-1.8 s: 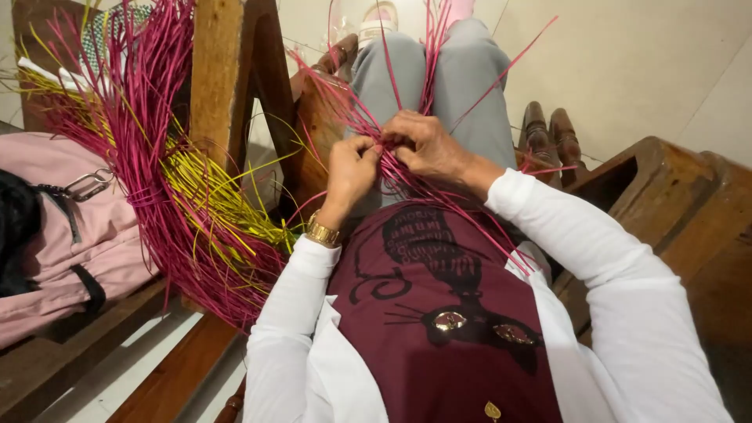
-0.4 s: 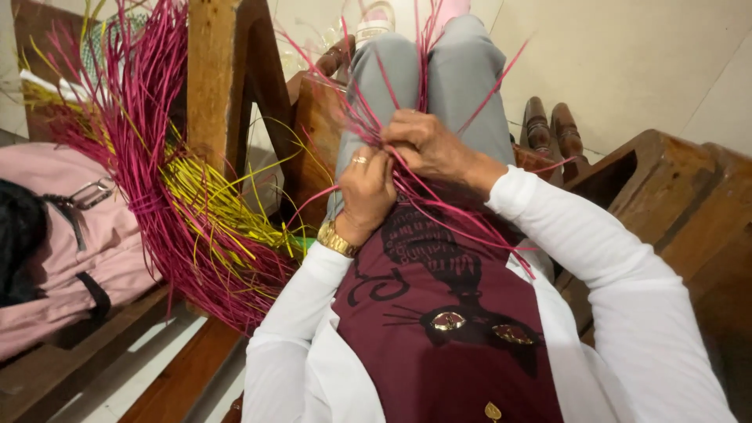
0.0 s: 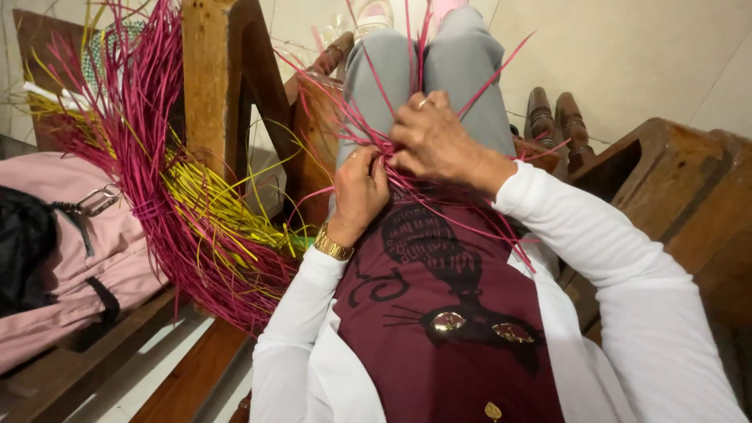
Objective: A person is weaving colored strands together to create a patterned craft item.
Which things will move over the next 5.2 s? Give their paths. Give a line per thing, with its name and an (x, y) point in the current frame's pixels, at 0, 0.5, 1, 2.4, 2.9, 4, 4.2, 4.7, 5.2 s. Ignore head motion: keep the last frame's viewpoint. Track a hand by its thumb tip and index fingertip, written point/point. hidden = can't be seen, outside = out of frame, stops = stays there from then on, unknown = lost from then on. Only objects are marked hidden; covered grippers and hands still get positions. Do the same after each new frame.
pink woven strand piece: (389, 156) (396, 157) (393, 152) (388, 142) (399, 146) (391, 137) stops
left hand: (381, 157)/(383, 155) (369, 156)/(376, 160) (388, 154)/(386, 148) (394, 145)/(392, 138) (371, 157)/(379, 150) (370, 147)/(375, 148) (374, 148)/(378, 149) (373, 153)/(379, 156) (373, 157)/(379, 163)
right hand: (388, 161)/(403, 142) (403, 191)/(407, 188) (400, 160)/(396, 151) (393, 143)/(391, 143) (302, 218)/(299, 216) (377, 170)/(384, 174) (379, 184)/(388, 189) (392, 172)/(395, 175) (374, 158)/(375, 164)

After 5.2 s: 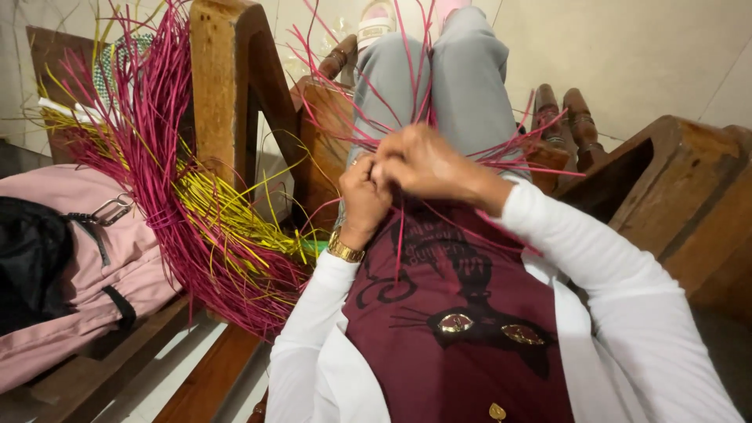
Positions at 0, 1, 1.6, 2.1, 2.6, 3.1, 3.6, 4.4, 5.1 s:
pink woven strand piece: (399, 147) (408, 155) (405, 158) (404, 160) (404, 161) (398, 161) (415, 163) stops
left hand: (379, 163)/(386, 168) (394, 162)/(394, 165) (393, 163)/(393, 160) (392, 161)/(396, 165) (392, 165)/(399, 161) (393, 169)/(396, 172) (398, 164)/(403, 165) (402, 167)/(409, 162) (399, 161)/(400, 165)
right hand: (381, 165)/(382, 170) (401, 199)/(400, 200) (414, 177)/(418, 168) (417, 178)/(421, 172) (412, 184)/(423, 181) (386, 181)/(374, 177) (407, 216)/(406, 217) (413, 174)/(416, 172) (583, 50)/(477, 93)

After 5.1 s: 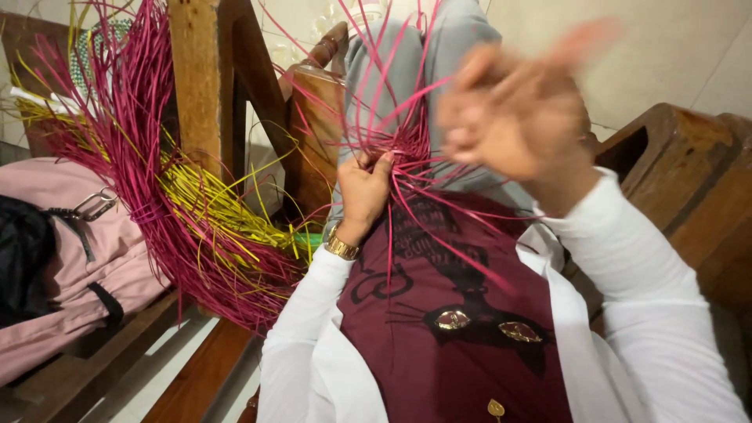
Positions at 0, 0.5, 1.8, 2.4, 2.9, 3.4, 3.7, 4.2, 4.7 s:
pink woven strand piece: (403, 153) (394, 158) (388, 149) (384, 156) (384, 151) (385, 159) (392, 163) stops
left hand: (390, 153)/(392, 157) (390, 155)/(388, 140) (384, 159)/(369, 152) (374, 159)/(381, 163) (376, 157)/(383, 151) (377, 159)/(384, 161) (382, 161)/(388, 158) (382, 166)/(386, 162) (382, 165)/(389, 165)
right hand: (579, 34)/(468, 81) (391, 157)/(386, 147) (389, 190)/(382, 190) (384, 168)/(374, 160) (372, 152)/(380, 156) (396, 172)/(387, 172) (387, 147)/(383, 148) (384, 162)/(384, 160) (395, 158)/(390, 163)

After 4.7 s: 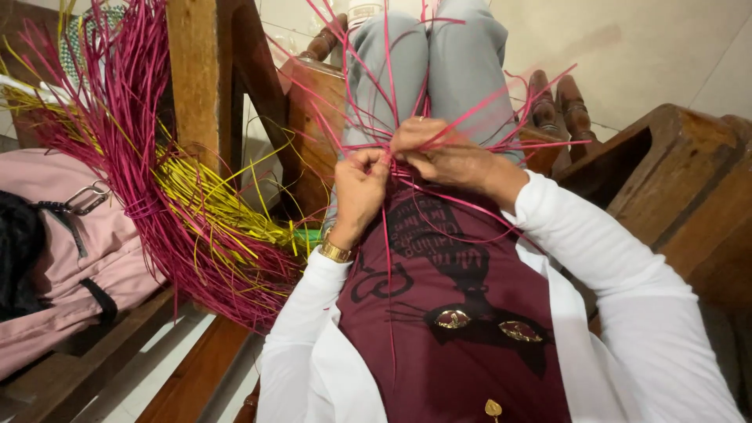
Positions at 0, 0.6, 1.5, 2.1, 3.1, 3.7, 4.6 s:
pink woven strand piece: (395, 160) (395, 159) (397, 157) (400, 149) (422, 151) (415, 136) (421, 141)
left hand: (385, 160)/(393, 160) (385, 159)/(391, 153) (389, 159)/(391, 161) (388, 156)/(393, 166) (399, 141)/(404, 143) (404, 140)/(406, 138) (393, 128)/(393, 140)
right hand: (401, 154)/(395, 159) (386, 155)/(398, 159) (382, 144)/(385, 146) (401, 185)/(400, 189) (419, 122)/(403, 125) (422, 169)/(417, 172) (357, 212)/(358, 211)

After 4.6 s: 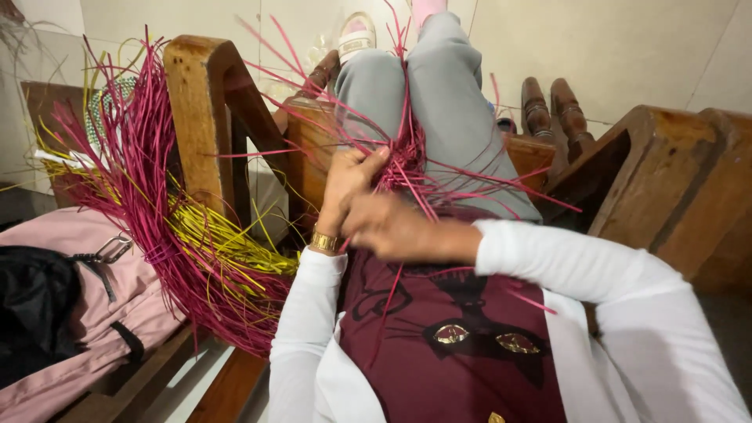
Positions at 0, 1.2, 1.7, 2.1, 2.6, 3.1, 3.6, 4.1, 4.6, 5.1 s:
pink woven strand piece: (402, 165) (384, 169) (395, 166) (390, 162) (395, 167) (392, 165) (403, 168) (400, 168) stops
left hand: (378, 154)/(379, 165) (373, 172)/(378, 176) (385, 168)/(388, 174) (381, 170)/(388, 166) (390, 172)/(390, 173) (380, 167)/(389, 166) (388, 169)/(391, 169) (388, 168)/(396, 160) (385, 172)/(384, 176) (387, 167)/(382, 159)
right hand: (345, 238)/(345, 237) (372, 166)/(368, 163) (382, 140)/(383, 143) (382, 165)/(383, 156) (393, 164)/(389, 163) (400, 174)/(394, 178) (407, 154)/(404, 156) (393, 172)/(397, 159) (406, 221)/(412, 212) (406, 171)/(393, 163)

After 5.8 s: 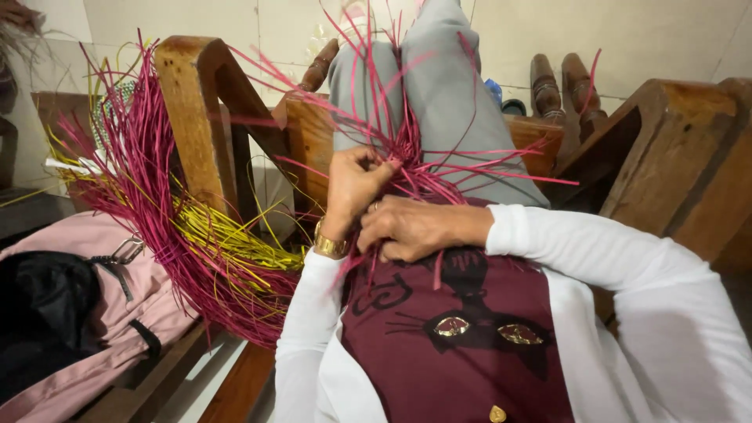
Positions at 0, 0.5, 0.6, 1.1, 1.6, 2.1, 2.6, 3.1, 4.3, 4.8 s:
pink woven strand piece: (405, 165) (386, 161) (383, 161) (372, 171) (370, 172) (376, 185) (379, 174) (384, 172) stops
left hand: (392, 163)/(386, 165) (357, 165)/(367, 173) (355, 164)/(363, 173) (355, 167)/(366, 175) (361, 170)/(372, 173) (361, 169)/(370, 170) (370, 173)/(374, 169) (379, 169)/(380, 173) (371, 164)/(374, 160) (374, 165)/(376, 172)
right hand: (380, 260)/(361, 258) (402, 149)/(393, 138) (398, 148)/(390, 137) (379, 166)/(362, 157) (368, 169)/(360, 158) (370, 195)/(366, 191) (369, 164)/(370, 162) (382, 155)/(377, 163) (379, 153)/(375, 148) (388, 188)/(392, 190)

